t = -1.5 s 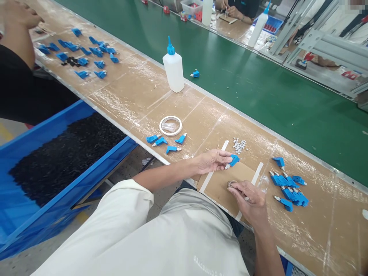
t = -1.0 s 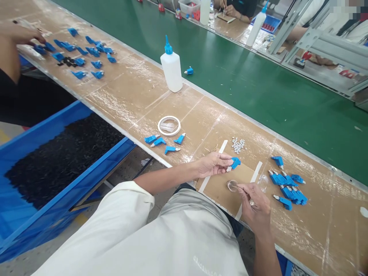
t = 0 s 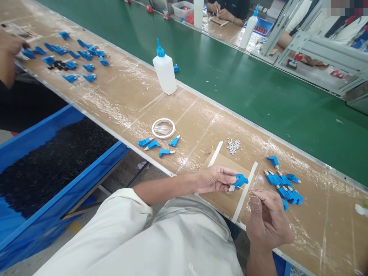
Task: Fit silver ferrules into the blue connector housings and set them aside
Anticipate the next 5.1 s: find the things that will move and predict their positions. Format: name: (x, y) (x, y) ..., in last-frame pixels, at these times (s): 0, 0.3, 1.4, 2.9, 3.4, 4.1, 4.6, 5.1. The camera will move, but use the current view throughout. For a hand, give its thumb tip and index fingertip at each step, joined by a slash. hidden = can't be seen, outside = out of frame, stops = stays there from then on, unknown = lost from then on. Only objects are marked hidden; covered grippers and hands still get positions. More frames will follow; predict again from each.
blue connector housing: (240, 181) (240, 181) (225, 163) hidden hidden (230, 168) (236, 172) (239, 178)
thin wooden applicator stick: (250, 192) (249, 192) (234, 190) hidden hidden hidden hidden hidden
small silver ferrule: hidden hidden hidden hidden hidden (251, 195) (238, 193) (238, 189)
left hand: (239, 181)/(244, 181) (240, 181)/(243, 182) (224, 164)/(228, 163) (226, 148)/(219, 151) unknown
right hand: (252, 196)/(251, 193) (252, 195)/(250, 192) (236, 193)/(236, 183) unknown

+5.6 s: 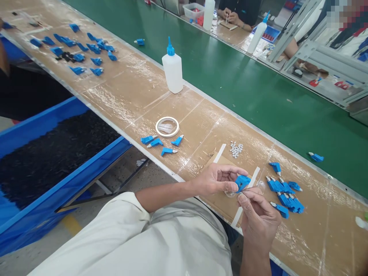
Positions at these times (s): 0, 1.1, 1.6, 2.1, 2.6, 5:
blue connector housing: (242, 182) (239, 184) (242, 188) (242, 189) (240, 190) (212, 87)
blue connector housing: (316, 156) (316, 156) (316, 156) (316, 156) (316, 156) (274, 123)
left hand: (241, 190)/(248, 175) (241, 193)/(248, 179) (246, 198)/(253, 185) (247, 198)/(252, 187) (246, 198)/(250, 187) (270, 130)/(273, 125)
right hand: (240, 195)/(241, 195) (238, 196)/(241, 197) (241, 201)/(243, 192) (242, 202)/(245, 194) (239, 201)/(243, 193) (266, 230)/(263, 226)

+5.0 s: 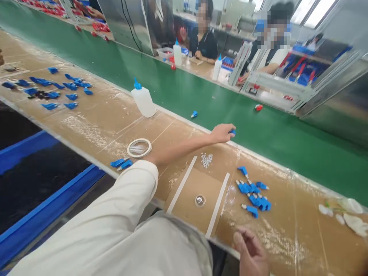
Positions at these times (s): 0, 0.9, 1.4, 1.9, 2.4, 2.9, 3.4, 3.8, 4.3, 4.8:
blue connector housing: (232, 132) (182, 167) (190, 179) (194, 192) (195, 193) (194, 192) (190, 184) (183, 172) (178, 167) (178, 168)
thin wooden applicator stick: hidden (200, 196) (201, 199) (208, 202) (204, 202) (199, 202) (211, 202) (196, 196) stops
left hand: (230, 138)/(233, 133) (185, 165)/(192, 164) (194, 180)/(198, 178) (198, 191)/(204, 191) (200, 193)/(205, 193) (198, 192)/(205, 193) (195, 184)/(199, 183) (187, 173)/(192, 170) (181, 169)/(190, 168) (182, 170)/(192, 171)
right hand: (231, 230)/(232, 228) (202, 195)/(202, 194) (208, 199)/(207, 198) (219, 205)/(218, 204) (212, 207)/(210, 205) (209, 209)/(202, 205) (216, 204)/(215, 201) (216, 192)/(215, 185) (210, 160)/(210, 162) (211, 161)/(212, 162)

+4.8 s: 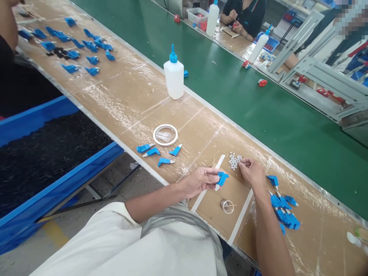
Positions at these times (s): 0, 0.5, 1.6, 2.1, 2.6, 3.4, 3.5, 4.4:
blue connector housing: (221, 179) (217, 179) (226, 184) (228, 180) (235, 197) (235, 203) stops
small silver ferrule: hidden (242, 164) hidden hidden hidden (239, 209) stops
left hand: (221, 179)/(225, 177) (218, 178)/(223, 177) (229, 180)/(234, 176) (232, 181)/(234, 171) (237, 192)/(242, 179) (239, 203)/(244, 189) (238, 204)/(244, 189) (241, 208)/(245, 193)

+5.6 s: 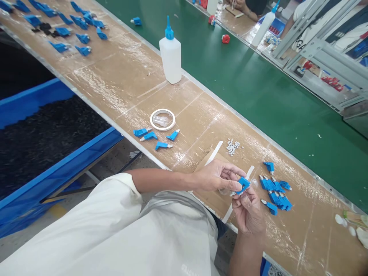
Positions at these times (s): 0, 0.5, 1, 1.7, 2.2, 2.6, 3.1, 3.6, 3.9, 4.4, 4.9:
blue connector housing: (243, 185) (214, 99) (196, 47) stops
blue connector housing: (269, 166) (269, 166) (272, 174) (277, 200) (249, 197) (245, 169) (240, 165) (237, 158) (234, 156) (230, 172) (238, 186)
thin wooden applicator stick: hidden hidden hidden hidden hidden (226, 190) (227, 188) (225, 188) (229, 191) (230, 194) (250, 200)
left hand: (246, 192)/(247, 179) (250, 101)/(249, 96) (265, 173)/(270, 176) (282, 209)/(282, 198) (267, 201)/(250, 202) (250, 171)/(253, 170) (244, 165)/(249, 165) (241, 157)/(246, 156) (235, 159)/(241, 155) (232, 173)/(234, 171) (241, 186)/(241, 187)
right hand: (242, 196)/(238, 188) (268, 243)/(260, 240) unknown

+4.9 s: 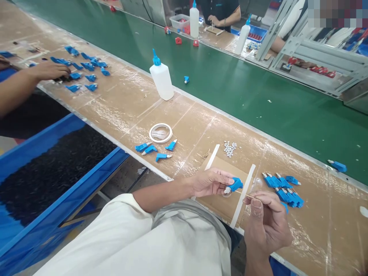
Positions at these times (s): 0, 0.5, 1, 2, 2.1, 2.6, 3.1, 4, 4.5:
blue connector housing: (235, 184) (235, 185) (235, 183) (212, 164) (211, 162) (211, 157) (207, 161) (216, 171) (219, 171)
blue connector housing: (338, 166) (338, 166) (338, 166) (338, 166) (327, 136) (292, 156) (293, 179) stops
thin wooden applicator stick: (247, 195) (244, 192) (240, 192) (227, 191) stops
small silver ferrule: hidden hidden hidden hidden hidden hidden hidden (254, 168) (264, 176)
left hand: (236, 182)/(239, 185) (237, 183)/(239, 185) (236, 182)/(237, 184) (209, 162)/(216, 160) (209, 159)/(216, 157) (211, 154)/(217, 154) (207, 159)/(213, 159) (216, 169)/(223, 169) (218, 170)/(227, 169)
right hand: (256, 199)/(256, 199) (250, 196)/(250, 197) (247, 197)/(245, 197) (316, 153)/(318, 151) (308, 147)/(312, 146) (284, 166)/(284, 162) (244, 148)/(240, 151) (255, 166)/(253, 169) (269, 185)/(267, 179)

